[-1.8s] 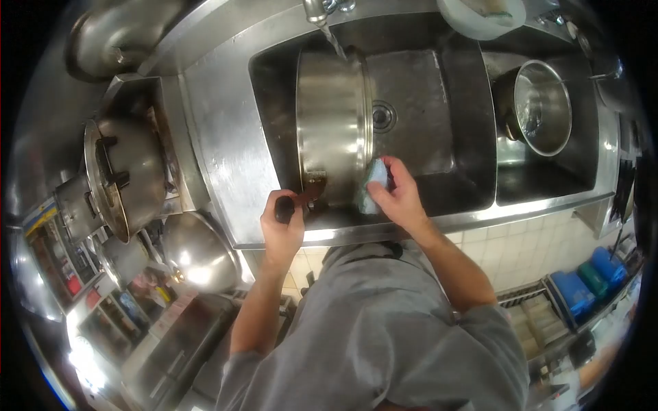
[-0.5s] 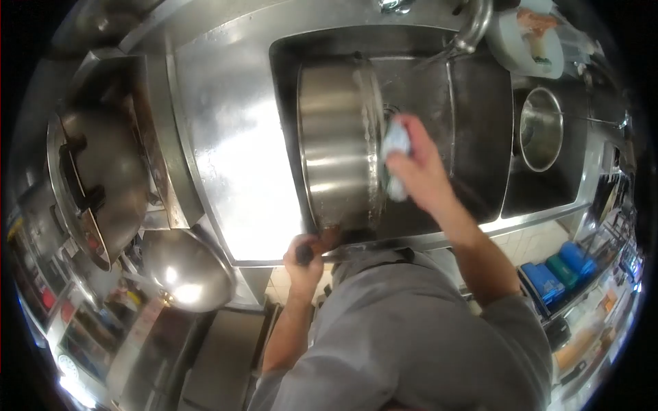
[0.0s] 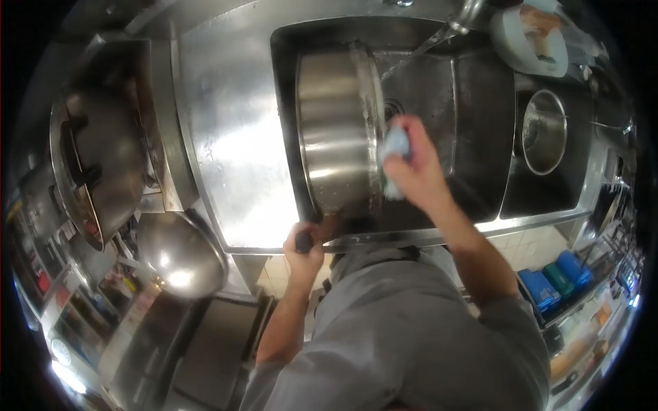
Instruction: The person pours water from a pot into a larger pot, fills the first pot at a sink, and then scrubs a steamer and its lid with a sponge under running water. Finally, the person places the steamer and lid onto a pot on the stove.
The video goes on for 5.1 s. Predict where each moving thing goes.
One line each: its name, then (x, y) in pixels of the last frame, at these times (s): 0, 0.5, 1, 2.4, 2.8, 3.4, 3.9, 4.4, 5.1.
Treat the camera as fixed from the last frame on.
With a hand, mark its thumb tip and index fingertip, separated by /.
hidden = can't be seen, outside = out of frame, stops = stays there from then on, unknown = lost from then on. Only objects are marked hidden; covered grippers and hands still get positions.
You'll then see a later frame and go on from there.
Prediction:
perforated steel steamer with black handles: (339, 132) (340, 131) (439, 144) (384, 114) (380, 115) (382, 131) (443, 149) (404, 125) (412, 125)
blue and green sponge: (395, 159) (400, 186) (488, 161) (424, 103) (391, 49) (435, 129) (474, 109) (468, 159) (411, 59)
left hand: (314, 235)/(313, 227) (324, 229)/(323, 226) (435, 217)/(421, 203) (324, 30)/(311, 32) (320, 20)/(315, 25) (387, 151)/(369, 137) (397, 126)/(431, 124) (353, 99)/(377, 97) (372, 122)/(389, 126)
right hand: (387, 157)/(389, 127) (396, 188)/(398, 158) (486, 163)/(488, 132) (411, 78)/(402, 71) (394, 45)/(391, 44) (431, 123)/(428, 99) (470, 106)/(462, 79) (467, 163)/(463, 135) (404, 61)/(404, 41)

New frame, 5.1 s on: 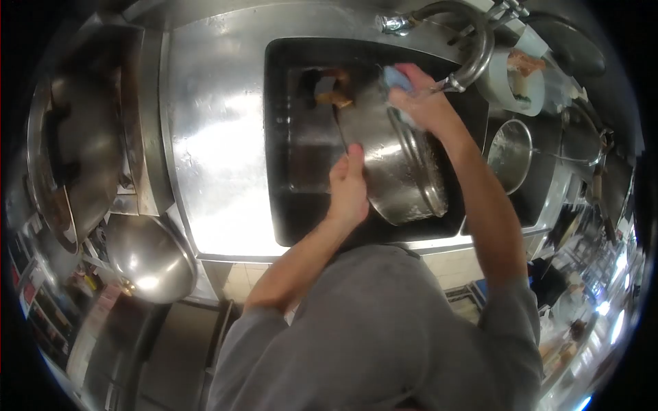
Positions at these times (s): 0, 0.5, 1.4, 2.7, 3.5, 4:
perforated steel steamer with black handles: (391, 152) (389, 139) (412, 154) (412, 152) (402, 140) (383, 157)
blue and green sponge: (398, 90) (437, 135) (434, 151) (458, 159) (418, 101) (344, 83)
left hand: (354, 146)/(368, 150) (319, 102)/(337, 97) (420, 74)/(403, 75) (404, 156)/(356, 89) (406, 157)/(359, 90) (393, 138)/(332, 86)
right hand: (392, 93)/(394, 71) (436, 144)/(434, 117) (434, 161)/(449, 142) (456, 161)/(452, 144) (429, 116)/(420, 102) (355, 86)/(343, 67)

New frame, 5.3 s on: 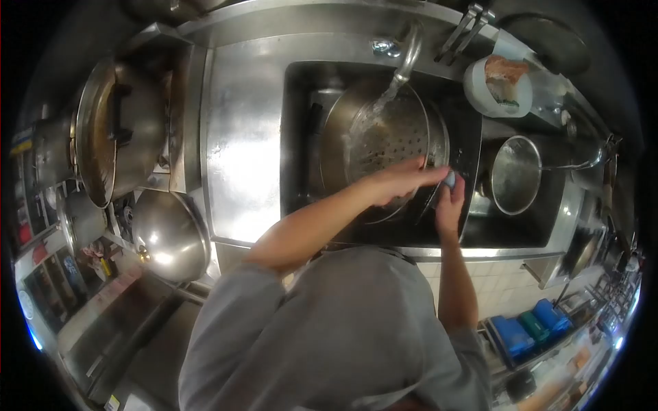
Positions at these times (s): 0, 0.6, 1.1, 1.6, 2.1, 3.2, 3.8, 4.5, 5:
perforated steel steamer with black handles: (382, 147) (381, 152) (383, 150) (386, 182) (375, 181) (374, 182) (364, 177) (360, 162) (372, 170)
blue and green sponge: (449, 179) (394, 110) (339, 109) (366, 141) (433, 168) (421, 162) (389, 150) (345, 116) (408, 151)
left hand: (443, 181)/(436, 163) (331, 95)/(331, 88) (326, 169)/(312, 125) (324, 209)/(315, 195) (305, 202)/(297, 197) (316, 186)/(300, 194) (314, 186)/(300, 194) (320, 169)/(304, 177) (335, 186)/(321, 190)
right hand: (444, 183)/(450, 171) (400, 119)/(401, 92) (347, 117)/(345, 98) (373, 148)/(368, 128) (431, 176)/(433, 157) (428, 169)/(418, 157) (397, 156)/(390, 147) (350, 125)/(348, 116) (407, 158)/(405, 149)

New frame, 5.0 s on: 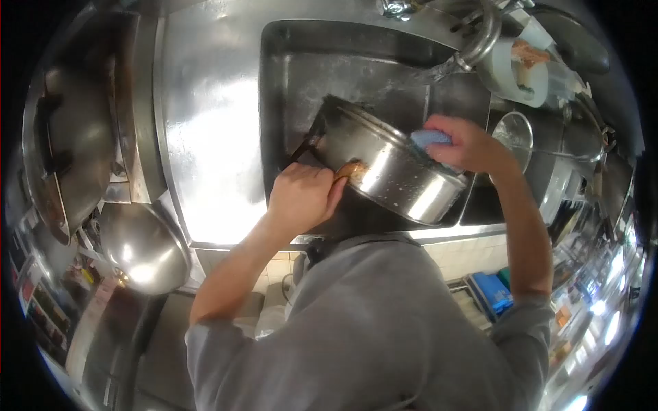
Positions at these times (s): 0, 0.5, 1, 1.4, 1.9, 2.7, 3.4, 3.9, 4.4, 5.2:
perforated steel steamer with black handles: (387, 162) (392, 158) (392, 158) (391, 159) (392, 158) (383, 165) (384, 170) (371, 139) (375, 119) (376, 107)
blue and green sponge: (430, 140) (406, 117) (409, 116) (409, 117) (398, 116) (460, 165) (393, 137) (413, 139) (362, 44) (381, 112)
left hand: (341, 182)/(324, 189) (343, 181)/(327, 188) (340, 173)/(322, 180) (337, 184)/(320, 190) (339, 180)/(322, 188) (320, 166)/(305, 173) (290, 170)/(300, 165) (380, 214)/(367, 152) (366, 179)/(351, 129) (348, 32)/(366, 34)
right hand: (430, 148)/(425, 136) (396, 128)/(393, 113) (385, 123)/(385, 106) (381, 124)/(382, 115) (372, 121)/(371, 109) (447, 157)/(440, 143) (410, 154)/(403, 137) (465, 177)/(458, 155) (405, 72)/(398, 52) (425, 135)/(434, 116)

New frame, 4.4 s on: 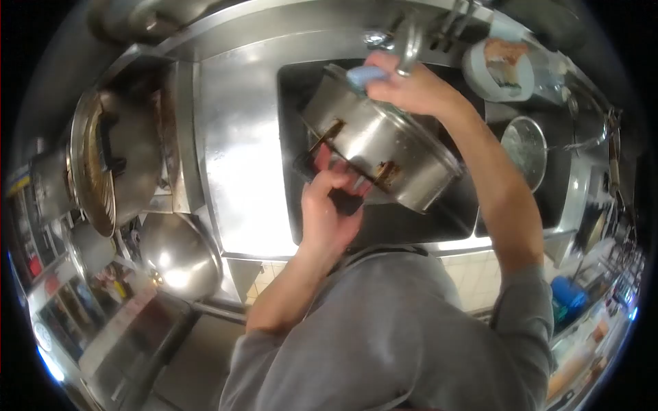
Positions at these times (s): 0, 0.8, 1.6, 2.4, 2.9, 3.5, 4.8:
perforated steel steamer with black handles: (378, 141) (386, 132) (376, 151) (396, 157) stops
blue and green sponge: (366, 76) (395, 138) (381, 150) stops
left hand: (343, 176)/(336, 142) (332, 69)/(351, 68) (319, 95)/(336, 93) (410, 132)/(407, 129) (461, 208)/(443, 185) (504, 188)/(491, 184) (495, 145)/(499, 143)
right hand: (372, 92)/(368, 77) (417, 146)/(423, 129) (361, 85)/(361, 79) (508, 299)/(508, 293) (520, 314)/(511, 310) (567, 256)/(564, 251) (550, 167)/(546, 169)

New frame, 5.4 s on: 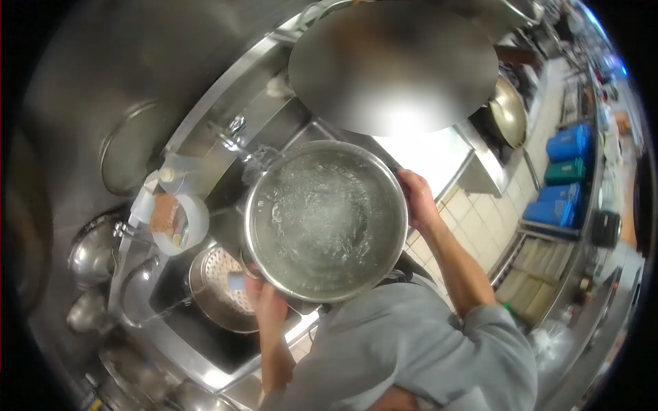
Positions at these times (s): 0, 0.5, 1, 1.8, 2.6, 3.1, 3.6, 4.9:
steel pot with brass loop handles: (326, 221) (464, 229) (569, 224) (605, 108) (583, 32) (577, 25) (573, 14) hidden
left hand: (275, 277)/(259, 256) (375, 250)/(373, 230) (542, 202)/(542, 188) (589, 47)/(591, 51) outside outside outside outside
right hand: (404, 171)/(392, 177) (542, 227)/(532, 218) (596, 248)/(597, 246) (630, 179)/(628, 171) unknown

